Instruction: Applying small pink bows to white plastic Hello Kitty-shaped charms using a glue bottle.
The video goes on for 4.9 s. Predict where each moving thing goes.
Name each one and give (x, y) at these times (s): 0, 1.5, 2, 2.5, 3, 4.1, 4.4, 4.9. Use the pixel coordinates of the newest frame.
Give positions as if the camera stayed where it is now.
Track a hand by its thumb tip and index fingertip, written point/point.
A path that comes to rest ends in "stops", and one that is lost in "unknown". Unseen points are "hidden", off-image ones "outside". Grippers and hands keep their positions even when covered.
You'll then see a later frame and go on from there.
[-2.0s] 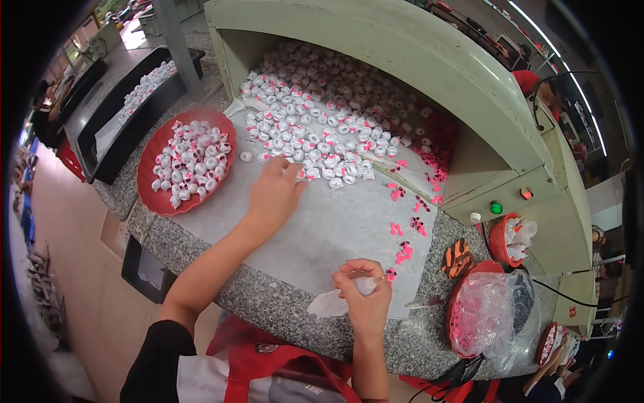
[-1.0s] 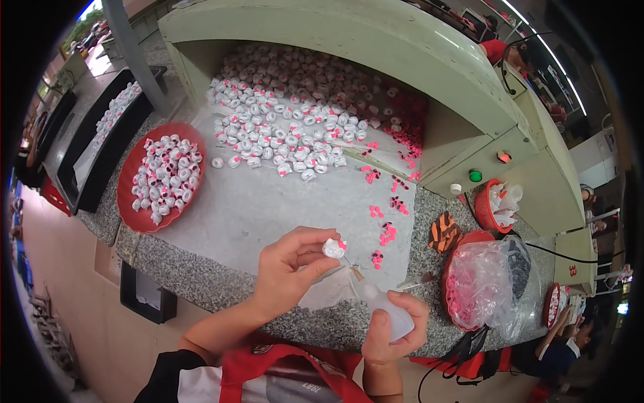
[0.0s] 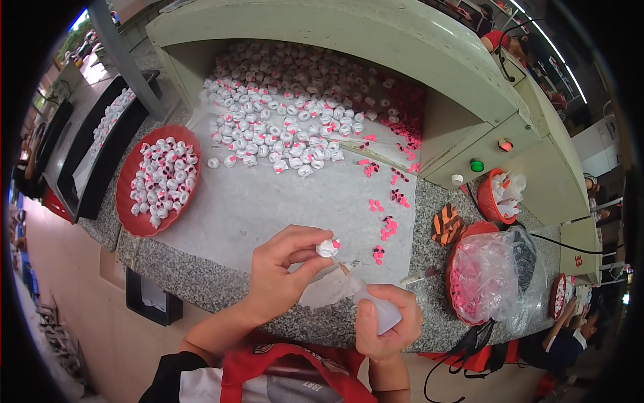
translucent glue bottle: (378, 309) (376, 200) (374, 231) (383, 230) (390, 262) (369, 264) (372, 273) (349, 265)
white Hello Kitty charm: (327, 248) (314, 246) (328, 246) (306, 241) (328, 243) (335, 250) (334, 267) (314, 261)
small pink and black bow: hidden hidden hidden hidden (351, 253) (338, 256) (336, 259) hidden
left hand: (325, 261)/(326, 234) (315, 259)/(316, 234) (325, 259)/(326, 234) (307, 253)/(306, 229) (326, 257)/(326, 232) (328, 253)/(332, 235) (323, 272)/(327, 253) (305, 267)/(309, 250)
right hand: (362, 300)/(377, 287) (374, 204)/(384, 202) (371, 232)/(378, 226) (371, 232)/(382, 225) (360, 256)/(360, 250) (340, 258)/(351, 246) (338, 275)/(344, 259) (317, 265)/(321, 255)

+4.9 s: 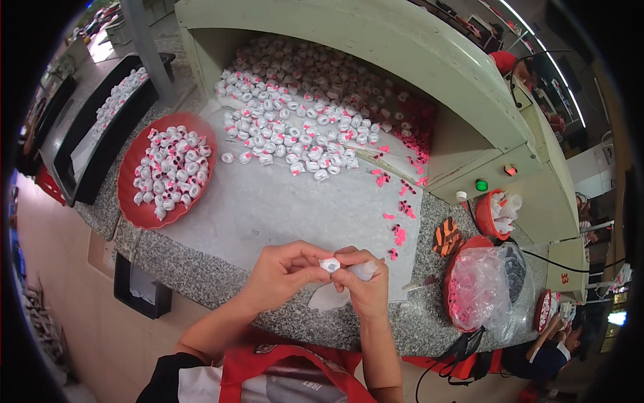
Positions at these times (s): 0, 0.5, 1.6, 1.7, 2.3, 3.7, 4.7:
translucent glue bottle: (363, 270) (355, 266) (393, 314) (395, 314) (392, 312) (394, 216) (387, 269)
white Hello Kitty charm: hidden hidden (349, 257) (350, 257) (342, 253) (336, 257) (344, 252)
left hand: (321, 271)/(326, 254) (268, 171)/(264, 159) (348, 269)/(347, 245) (348, 269)/(347, 245) (340, 265)/(341, 242) (334, 270)/(335, 246) (340, 263)/(343, 241)
right hand: (332, 270)/(337, 259) (332, 263)/(339, 252) (376, 303)/(395, 291) (377, 303)/(396, 291) (376, 301)/(390, 290) (391, 222)/(399, 215) (354, 263)/(360, 257)

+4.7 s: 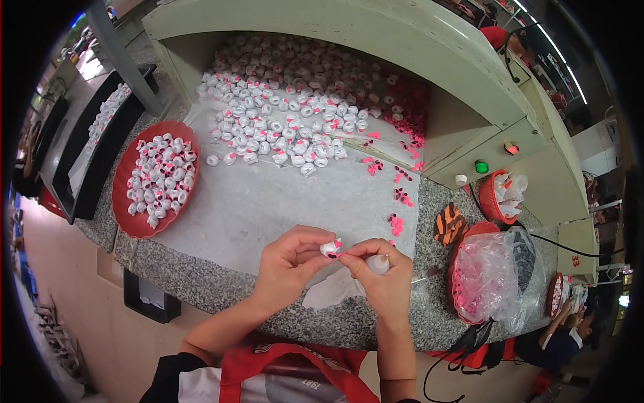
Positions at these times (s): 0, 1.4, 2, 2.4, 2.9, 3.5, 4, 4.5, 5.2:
translucent glue bottle: (378, 264) (375, 275) (394, 281) (378, 270) (364, 249) (412, 278) (423, 282) (342, 296) (357, 268)
white tissue scrap: (331, 291) (331, 291) (331, 291) (331, 291) (331, 291) (331, 291) (331, 291) (329, 290) (314, 225)
white Hello Kitty charm: (330, 248) (340, 258) (355, 270) (341, 257) hidden hidden hidden hidden hidden
small pink and black bow: (334, 255) hidden (357, 262) (340, 249) hidden hidden hidden hidden hidden
left hand: (327, 260)/(329, 237) (334, 265)/(341, 246) (345, 281)/(349, 260) (333, 270)/(335, 250) (171, 182)/(171, 169) (333, 284)/(347, 280) (328, 172)/(341, 158) (269, 177)/(308, 161) (295, 154)/(298, 138)
right hand: (342, 259)/(348, 253) (343, 266)/(349, 254) (356, 279)/(365, 264) (344, 267)/(350, 254) (331, 240)/(335, 228) (392, 266)/(394, 246) (398, 269)/(402, 253) (340, 290)/(345, 282) (338, 263)/(352, 248)

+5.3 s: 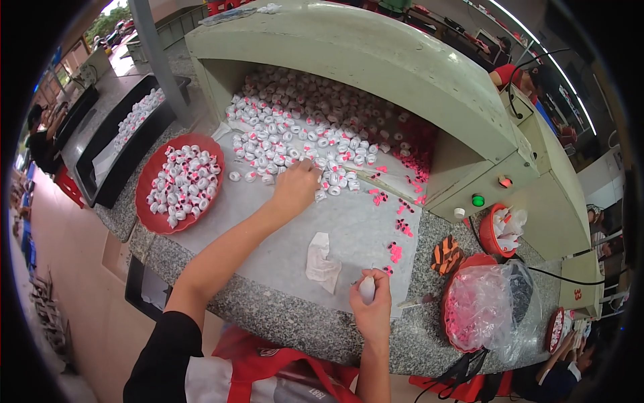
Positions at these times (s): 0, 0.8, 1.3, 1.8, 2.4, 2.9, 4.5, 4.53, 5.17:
translucent glue bottle: (367, 289) (378, 329) (376, 332) (383, 333) (386, 335) (410, 248) (374, 274) (372, 276) (368, 292)
white Hello Kitty charm: hidden (339, 267) (340, 271) (340, 269) (343, 272) (324, 268) (344, 265) (342, 265) (335, 283)
small pink and black bow: hidden hidden hidden hidden hidden hidden (347, 270) (345, 270) (274, 230)
left hand: (314, 184)/(320, 171) (333, 279)/(338, 255) (334, 281)/(339, 258) (335, 283)/(340, 258) (337, 284)/(342, 261) (322, 279)/(326, 263) (340, 272)/(346, 257) (339, 271)/(344, 256) (328, 294)/(334, 275)
right hand: (350, 286)/(365, 272) (363, 319)/(382, 308) (360, 319)/(378, 309) (366, 321)/(386, 312) (372, 324)/(384, 313) (399, 248)/(408, 245) (348, 275)/(354, 265) (347, 274)/(353, 264) (339, 288)/(344, 276)

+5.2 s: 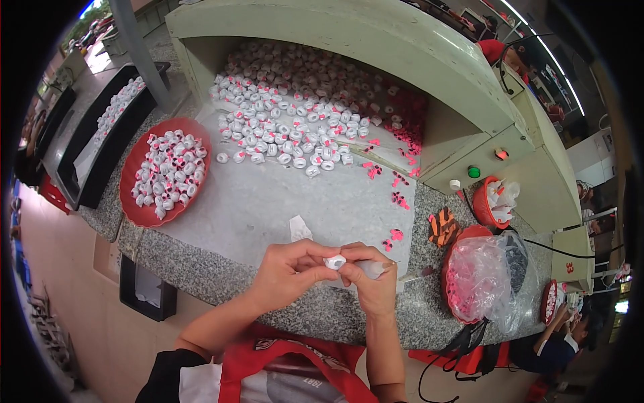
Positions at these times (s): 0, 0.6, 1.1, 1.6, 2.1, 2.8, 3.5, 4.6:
translucent glue bottle: (370, 269) (338, 243) (368, 258) (380, 303) (383, 302) (386, 304) (409, 270) (381, 282)
white Hello Kitty charm: (335, 262) (202, 176) hidden hidden hidden hidden hidden hidden
white Hello Kitty charm: hidden hidden hidden (330, 241) (339, 245) (334, 246) (327, 241) (345, 264)
small pink and black bow: (266, 211) (202, 179) hidden hidden hidden hidden hidden hidden
left hand: (328, 274)/(334, 254) (212, 189)/(214, 172) (303, 177)/(306, 170) (324, 252)/(327, 227) (332, 256)/(337, 234) (332, 259)/(333, 232) (327, 256)/(329, 231) (335, 273)/(344, 256)
right hand: (340, 267)/(344, 254) (315, 235)/(320, 220) (356, 259)/(375, 241) (361, 295)/(381, 281) (365, 292)/(384, 279) (369, 294)/(387, 281) (403, 269)/(408, 262) (350, 273)/(359, 267)

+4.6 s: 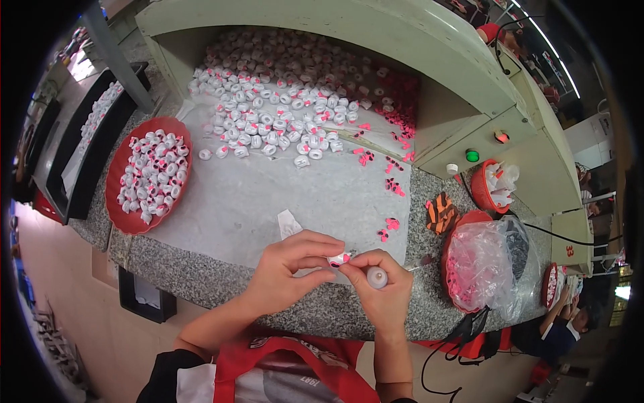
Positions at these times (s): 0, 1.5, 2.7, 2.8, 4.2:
translucent glue bottle: (377, 277) (355, 247) (396, 308) stops
left hand: (327, 270)/(336, 251) (157, 176)/(155, 163) (329, 263)/(328, 236) (330, 263)/(328, 236) (328, 257)/(332, 229)
right hand: (344, 268)/(353, 261) (326, 244)/(332, 226) (381, 296)/(393, 283) stops

